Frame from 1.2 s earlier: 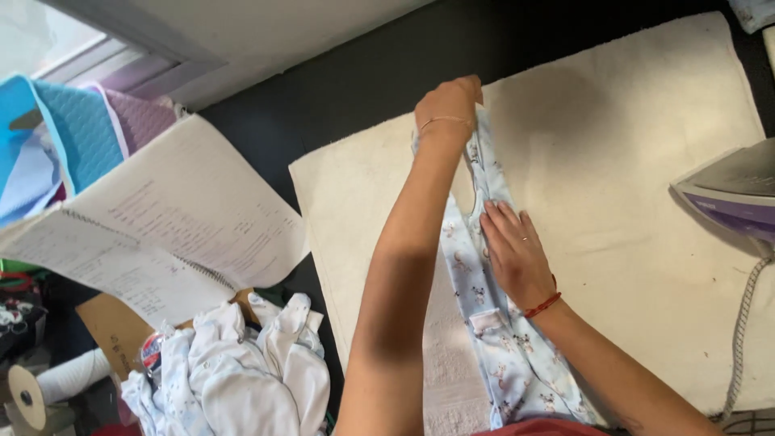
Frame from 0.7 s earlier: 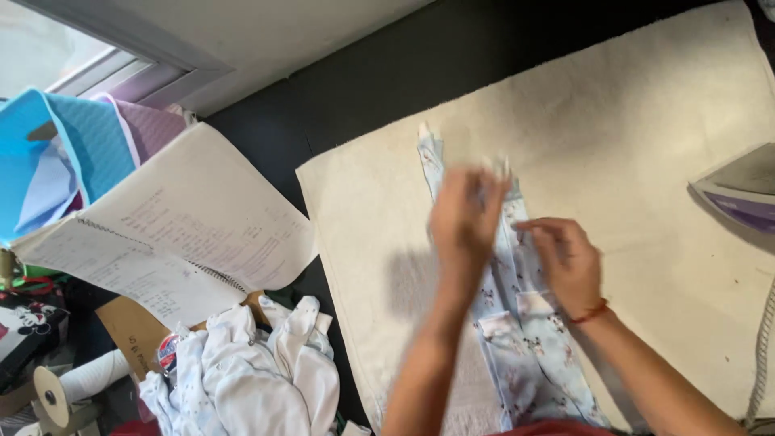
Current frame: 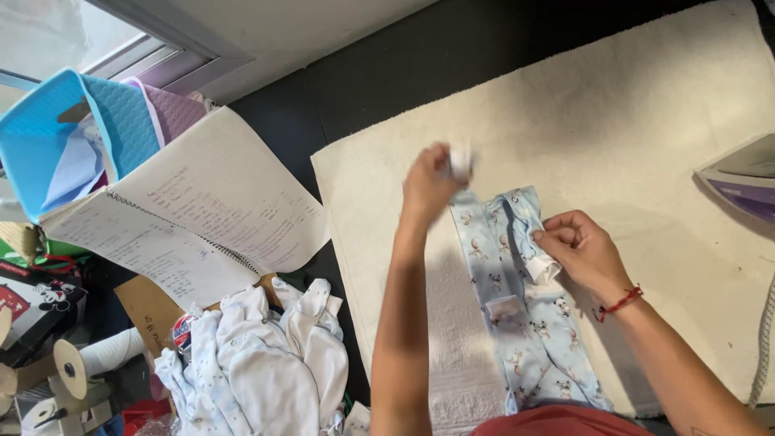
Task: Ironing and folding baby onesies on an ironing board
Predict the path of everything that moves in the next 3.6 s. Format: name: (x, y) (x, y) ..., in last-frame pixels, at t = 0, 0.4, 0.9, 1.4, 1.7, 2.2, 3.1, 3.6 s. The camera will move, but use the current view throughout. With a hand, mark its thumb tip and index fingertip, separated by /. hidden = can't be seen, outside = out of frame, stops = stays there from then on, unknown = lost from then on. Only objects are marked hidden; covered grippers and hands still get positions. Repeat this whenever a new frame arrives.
light blue printed baby onesie: (523, 294) (523, 304) (524, 306) (521, 312) (520, 312) (508, 258) (504, 259) (518, 265)
left hand: (462, 185)/(458, 165) (464, 278)/(485, 280) (503, 278)/(495, 237) (511, 399)/(531, 390) (492, 335)/(499, 342) (463, 257)/(450, 242) (463, 288)/(454, 280) (509, 278)/(484, 273)
right hand: (538, 239)/(546, 228) (537, 264)/(540, 252) (522, 274)/(518, 231) (594, 405)/(562, 394) (608, 408)/(561, 364) (547, 257)/(544, 245) (559, 252)/(562, 242) (541, 263)/(543, 253)

